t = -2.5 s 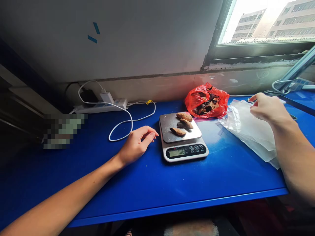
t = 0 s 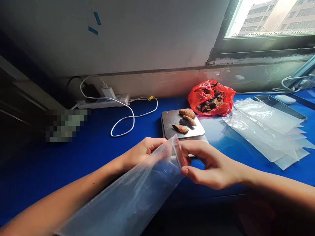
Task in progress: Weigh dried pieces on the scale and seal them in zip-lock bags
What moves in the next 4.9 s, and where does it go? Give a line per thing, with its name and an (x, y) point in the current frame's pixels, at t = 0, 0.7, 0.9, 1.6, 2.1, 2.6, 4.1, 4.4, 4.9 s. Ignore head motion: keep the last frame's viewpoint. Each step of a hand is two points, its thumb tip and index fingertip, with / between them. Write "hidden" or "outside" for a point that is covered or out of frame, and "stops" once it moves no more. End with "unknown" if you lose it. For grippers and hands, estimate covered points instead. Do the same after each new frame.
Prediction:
clear zip-lock bag with red seal line: (129, 193) (133, 188) (134, 176) (139, 157) (138, 149) (141, 154) (144, 152) (147, 149) (143, 154)
tan dried piece with dark pointed tip: (181, 129) (181, 129) (181, 129) (181, 129) (179, 130) (166, 150) (146, 164) hidden hidden
slender brown dried piece with dark side: (188, 121) (188, 121) (188, 121) (188, 121) (188, 121) (188, 121) (165, 149) (157, 151) hidden
speckled oval brown dried piece: (187, 113) (187, 113) (187, 113) (187, 113) (187, 113) (187, 113) (183, 116) (181, 117) (162, 148)
left hand: (175, 151)/(174, 160) (166, 138)/(164, 144) (128, 121)/(143, 124) (166, 179)/(178, 141) (163, 166)/(160, 123) (170, 172)/(170, 133) (167, 165)/(159, 131) (167, 163)/(149, 127) (170, 167)/(163, 136)
right hand: (182, 174)/(191, 173) (189, 210)/(160, 150) (179, 173)/(164, 137) (173, 168)/(158, 139) (185, 132)/(179, 127) (174, 153)/(169, 143) (188, 118)/(186, 111) (184, 121)/(182, 116) (166, 152)/(161, 143)

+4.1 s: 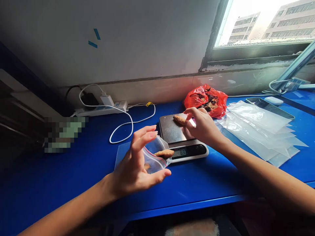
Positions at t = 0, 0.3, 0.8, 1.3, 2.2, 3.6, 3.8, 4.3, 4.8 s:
clear zip-lock bag with red seal line: (144, 157) (147, 154) (143, 159) (142, 159) (143, 158) (166, 168) (169, 166) (173, 167) (188, 195)
tan dried piece with dark pointed tip: (146, 168) hidden hidden hidden hidden (163, 170) (166, 174) (171, 176) (186, 196)
slender brown dried piece with dark side: (164, 153) (157, 155) hidden hidden hidden (174, 175) (177, 175) (181, 175) (197, 197)
speckled oval brown dried piece: (180, 121) (179, 121) (161, 152) (158, 152) (155, 152) (175, 198) (180, 195) (186, 194) (202, 219)
left hand: (167, 169)/(158, 136) (167, 167)/(148, 132) (170, 171)/(161, 141) (169, 165)/(159, 139) (166, 166)/(157, 142) (152, 133)/(151, 136) (152, 134)/(150, 138) (153, 137)/(150, 141) (166, 153)/(167, 156)
right hand: (185, 122)/(183, 116) (181, 125)/(179, 120) (165, 156)/(160, 147) (165, 171)/(155, 159) (171, 160)/(166, 151) (183, 137)/(181, 128) (185, 134)/(184, 126) (190, 132)/(185, 125) (173, 151)/(171, 152)

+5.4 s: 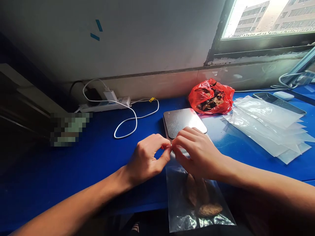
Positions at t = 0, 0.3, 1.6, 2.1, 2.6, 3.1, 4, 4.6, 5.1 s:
clear zip-lock bag with red seal line: (194, 191) (190, 187) (179, 190) (176, 189) (174, 188) (170, 189) (167, 192) (166, 191) (170, 166)
tan dried piece with dark pointed tip: (191, 190) (187, 186) (175, 188) (172, 188) (170, 187) (166, 188) (163, 190) (162, 190) (168, 171)
slender brown dried piece with dark side: (202, 191) (197, 187) (185, 187) (182, 187) (180, 185) (176, 185) (174, 188) (173, 188) (177, 170)
speckled oval brown dried piece: (210, 210) (203, 208) (191, 209) (188, 208) (185, 206) (182, 206) (180, 208) (178, 208) (180, 187)
left hand: (170, 148)/(171, 152) (169, 146)/(170, 149) (167, 147)/(167, 150) (168, 147)/(168, 151) (169, 147)/(169, 150) (168, 148)/(169, 150) (166, 146)/(168, 150) (167, 147)/(167, 150) (153, 132)/(151, 137)
right hand: (174, 147)/(176, 150) (177, 145)/(177, 150) (176, 146)/(176, 149) (176, 147)/(176, 150) (176, 147)/(176, 150) (176, 147)/(176, 150) (175, 146)/(176, 150) (178, 145)/(178, 149) (187, 132)/(187, 135)

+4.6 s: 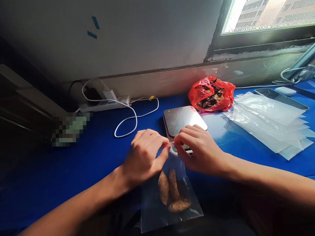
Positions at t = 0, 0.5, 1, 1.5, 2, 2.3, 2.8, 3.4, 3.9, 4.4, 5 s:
clear zip-lock bag with red seal line: (167, 189) (171, 164) (170, 157) (130, 135) stops
tan dried piece with dark pointed tip: (163, 187) (169, 169) (169, 160) (125, 142) hidden hidden hidden hidden hidden hidden hidden
slender brown dried piece with dark side: (174, 186) (178, 168) (178, 160) (133, 142) hidden hidden hidden hidden hidden hidden hidden
speckled oval brown dried piece: (179, 206) (181, 185) (181, 175) (130, 153) hidden hidden hidden hidden hidden hidden hidden
large flat tan dried piece: hidden hidden hidden hidden hidden hidden (232, 82) (182, 114) (181, 115) (182, 120) (178, 115)
left hand: (167, 145)/(167, 148) (153, 131)/(151, 135) (152, 125)/(151, 126) (115, 109)/(119, 104) (146, 130)/(151, 121) (147, 132)/(153, 123) (147, 134)/(155, 127) (149, 139)/(156, 132) (150, 140)/(157, 135) (150, 141)/(157, 135) (152, 144)/(158, 138)
right hand: (178, 143)/(178, 147) (187, 130)/(187, 133) (187, 125)/(186, 128) (216, 95)/(212, 96) (214, 102)/(211, 99) (222, 96)/(218, 91) (231, 83)/(233, 79) (185, 108)/(186, 109) (184, 116)/(182, 109) (185, 126)/(182, 120) (193, 114)/(187, 102)

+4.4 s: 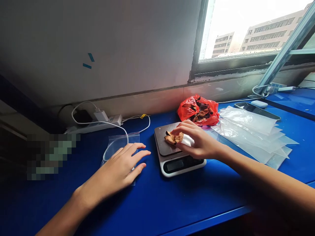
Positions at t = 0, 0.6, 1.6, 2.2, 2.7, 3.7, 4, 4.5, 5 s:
left hand: (142, 163)/(150, 155) (144, 166)/(151, 158) (144, 170)/(154, 160) (144, 167)/(153, 156) (145, 167)/(154, 156) (146, 167)/(154, 157) (146, 167)/(154, 157) (146, 170)/(153, 157) (146, 171)/(153, 158)
right hand: (176, 144)/(173, 139) (183, 132)/(176, 121) (195, 120)/(191, 117) (199, 110)/(198, 109) (189, 119)/(194, 124) (184, 129)/(180, 128) (185, 122)/(184, 120) (199, 114)/(201, 114) (199, 118)/(201, 117)

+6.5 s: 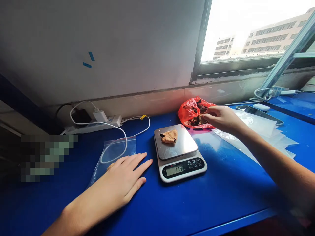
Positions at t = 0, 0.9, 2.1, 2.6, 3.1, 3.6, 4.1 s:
small curled dried piece: hidden hidden (188, 136) (179, 143) stops
right hand: (202, 117)/(207, 122) (194, 122)/(194, 126) (201, 132)/(192, 136) (213, 123)/(195, 123) (219, 111)/(208, 113) (225, 112)/(213, 102) (227, 112)/(212, 106)

